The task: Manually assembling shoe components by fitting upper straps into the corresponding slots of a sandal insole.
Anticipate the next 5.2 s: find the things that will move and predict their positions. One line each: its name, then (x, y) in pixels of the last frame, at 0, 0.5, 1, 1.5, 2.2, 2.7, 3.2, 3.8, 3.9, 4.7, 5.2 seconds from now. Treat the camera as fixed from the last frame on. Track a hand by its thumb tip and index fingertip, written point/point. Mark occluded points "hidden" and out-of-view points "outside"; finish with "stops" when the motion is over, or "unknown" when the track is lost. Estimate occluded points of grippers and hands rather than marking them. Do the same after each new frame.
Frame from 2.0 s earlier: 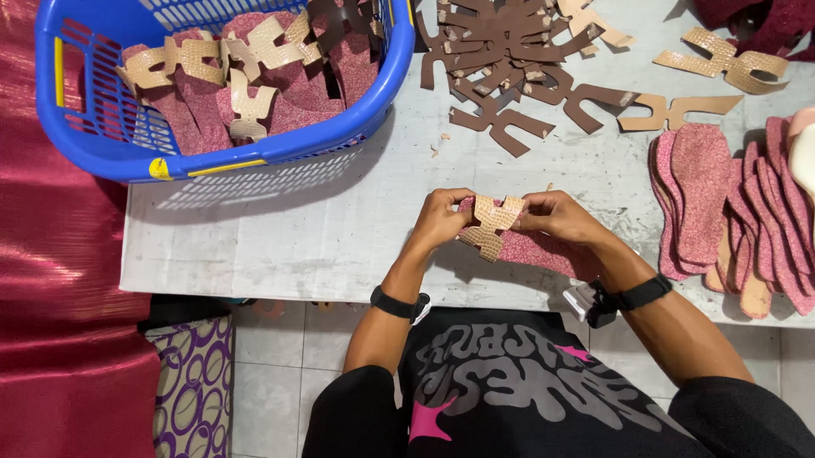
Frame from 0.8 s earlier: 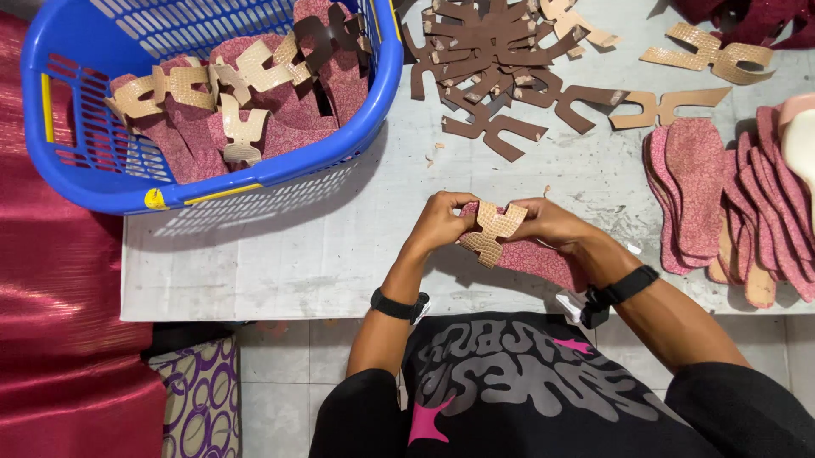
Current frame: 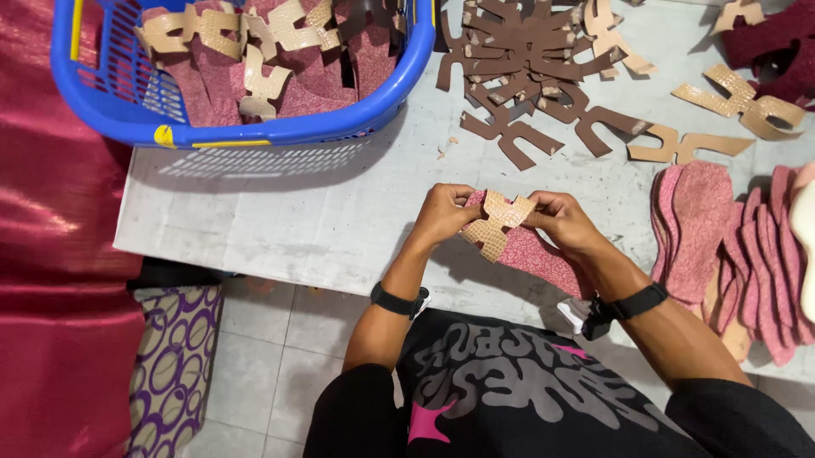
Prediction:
pink sandal insole with fitted tan strap: (522, 246) (511, 243) (486, 243) (423, 208) (381, 141) outside outside (401, 32) (402, 34) (376, 25) (376, 25)
left hand: (486, 211)/(485, 200) (476, 213)/(475, 202) (466, 205)/(466, 191) (415, 160)/(412, 139) (303, 14)/(336, 29) (264, 49)/(286, 45) (225, 108)/(240, 101) (231, 107)/(248, 105) (232, 108)/(249, 107) (262, 159)/(277, 157) (379, 194)/(382, 196)
right hand: (521, 217)/(519, 217) (513, 216)/(505, 214) (520, 165)/(510, 156) (428, 144)/(426, 139) (366, 31)/(366, 41) outside outside outside outside outside (686, 221)/(687, 210)

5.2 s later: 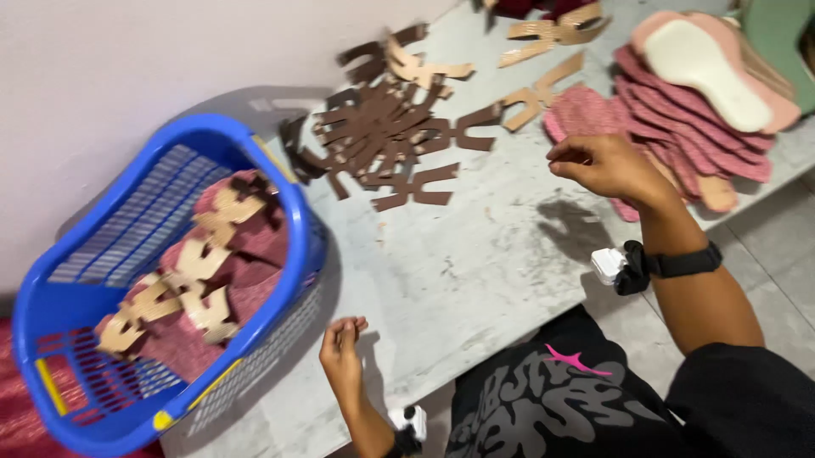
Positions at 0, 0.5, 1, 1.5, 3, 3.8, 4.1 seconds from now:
bright pink speckled insole: hidden (536, 167) (536, 167) (555, 179) (411, 227) (423, 228) (422, 215)
dark pink speckled insole: (591, 130) (591, 130) (635, 112) (666, 100) (617, 123) stops
left hand: (348, 324)/(352, 321) (434, 210)/(435, 211) (561, 140)/(553, 138) (567, 138)/(543, 142) (385, 201)/(400, 188) (430, 186)/(425, 173) (444, 162)/(446, 150)
right hand: (555, 171)/(550, 161) (665, 114)/(664, 109) (629, 146)/(642, 106) (656, 132)/(682, 91) (439, 268)/(433, 210) (476, 230)/(460, 185) (483, 200)/(466, 153)

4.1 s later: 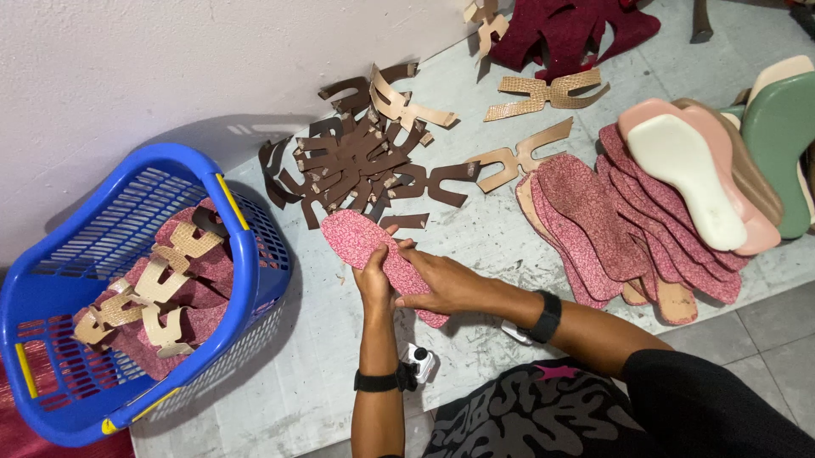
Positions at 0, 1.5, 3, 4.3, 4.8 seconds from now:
bright pink speckled insole: (383, 263) (398, 280) (405, 254) (431, 265) (458, 273)
tan textured H-shaped strap: (486, 27) (502, 36) (426, 271) (484, 236) (459, 265)
left hand: (383, 246)/(392, 228) (375, 251)/(385, 240) (380, 268)/(400, 240) (370, 273)/(428, 249) (408, 266)/(471, 265)
right hand: (399, 306)/(400, 246) (522, 3)/(515, 7) (473, 299)/(454, 293) (506, 249)/(487, 246) (457, 278)/(439, 244)

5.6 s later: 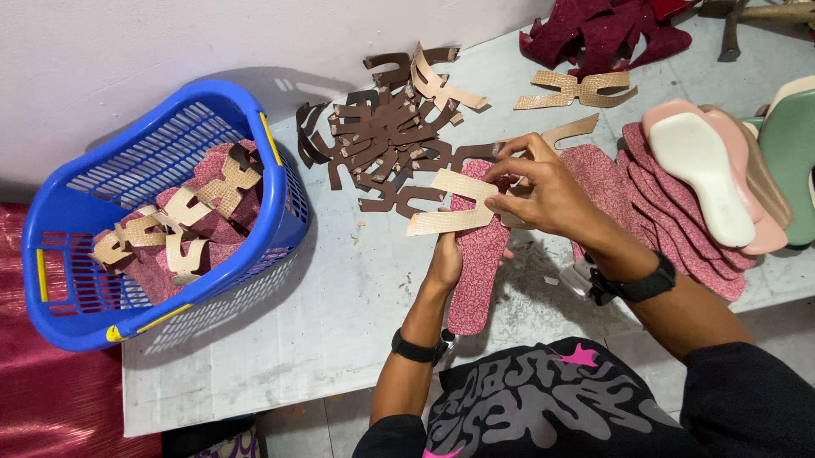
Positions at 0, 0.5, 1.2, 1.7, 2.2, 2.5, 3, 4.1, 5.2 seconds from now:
bright pink speckled insole: (476, 247) (474, 248) (474, 249) (486, 235) (478, 256) (477, 256) (477, 265) (394, 254) (371, 273)
tan textured H-shaped strap: (497, 204) (491, 208) (486, 206) (492, 205) (479, 229) (482, 230) (480, 236) (392, 249) (378, 273)
left hand: (448, 211)/(496, 214) (442, 210)/(494, 208) (452, 214)/(493, 218) (408, 222)/(401, 213) (453, 226)/(439, 204) (458, 229)/(451, 206) (459, 237)/(455, 214) (373, 240)/(365, 226) (363, 255)/(361, 244)
right hand: (487, 205)/(488, 181) (482, 208)/(482, 187) (473, 205)/(486, 165) (487, 203)/(493, 184) (471, 228)/(474, 207) (473, 227)/(473, 211) (471, 231)/(469, 214) (414, 220)/(412, 203) (385, 259)/(382, 246)

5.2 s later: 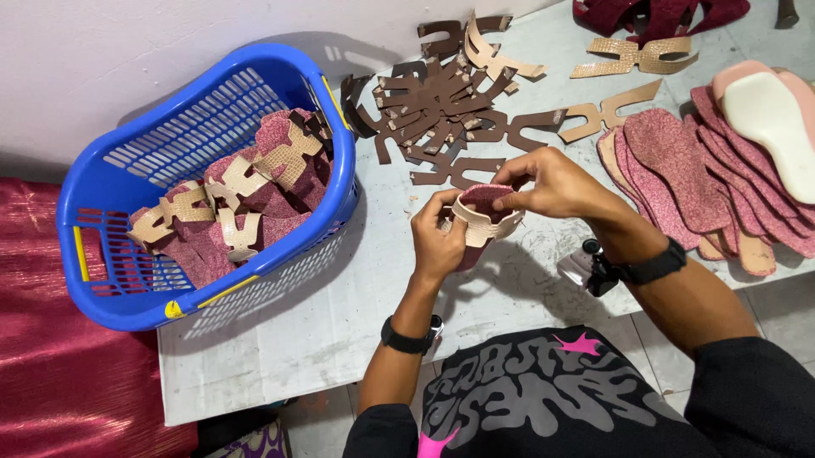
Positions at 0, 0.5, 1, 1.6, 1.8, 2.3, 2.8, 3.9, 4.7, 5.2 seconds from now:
bright pink speckled insole: (478, 226) (482, 243) (474, 259) (468, 264) (468, 263) (492, 278) (517, 284) (512, 252) stops
tan textured H-shaped strap: (485, 225) (488, 220) (490, 236) (480, 240) (477, 242) (485, 247) (496, 263) (472, 232) (468, 232) (477, 241)
left hand: (467, 208)/(465, 196) (472, 206)/(475, 200) (474, 222)/(478, 209) (465, 224)/(468, 222) (462, 226)/(462, 223) (460, 242)/(468, 229) (467, 233)/(479, 231) (453, 219)/(453, 213) (449, 222)/(449, 215) (459, 242)/(460, 233)
right hand: (497, 209)/(491, 196) (498, 199)/(496, 194) (495, 230)/(495, 223) (487, 227)/(476, 214) (488, 222)/(487, 221) (491, 224)/(494, 226) (496, 238)/(497, 241) (500, 237)/(490, 197) (492, 237)/(478, 226) (493, 238)/(485, 233)

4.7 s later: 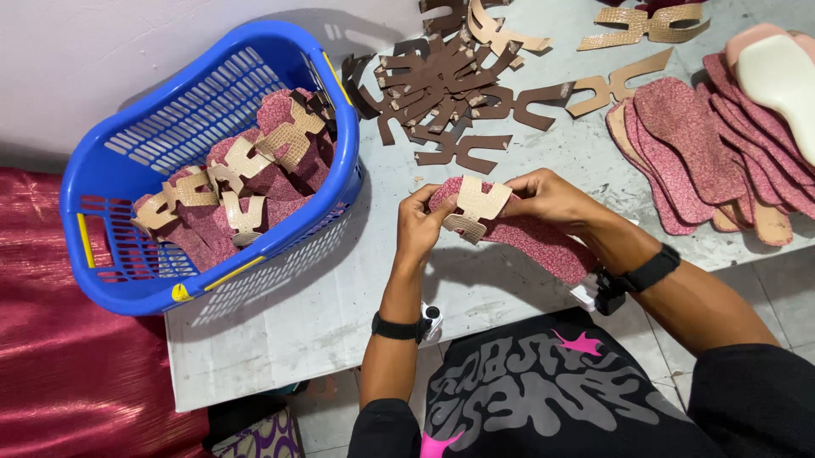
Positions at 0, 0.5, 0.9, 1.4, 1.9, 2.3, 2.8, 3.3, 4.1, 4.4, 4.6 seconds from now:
bright pink speckled insole: (514, 230) (516, 228) (528, 229) (533, 221) (531, 224) (511, 202) (500, 159) (517, 168) (571, 142) (606, 124) (621, 110)
tan textured H-shaped strap: (475, 209) (485, 217) (492, 225) (497, 222) (492, 223) (470, 213) (445, 196) (463, 199) (521, 182) (552, 166) (564, 155)
left hand: (456, 199)/(456, 191) (466, 218)/(467, 210) (482, 222)/(487, 212) (482, 228)/(489, 223) (479, 224)/(486, 215) (455, 220)/(462, 200) (436, 202)/(435, 187) (451, 200)/(451, 187) (510, 187)/(507, 174) (542, 173)/(536, 156) (553, 161)/(547, 146)
right hand: (500, 212)/(485, 202) (501, 214)/(492, 209) (507, 215)/(497, 210) (521, 213)/(518, 210) (511, 214)/(505, 208) (498, 196)/(498, 171) (495, 207)/(484, 216) (502, 217)/(496, 217) (548, 183)/(537, 178) (586, 168)/(572, 157) (599, 156)/(584, 153)

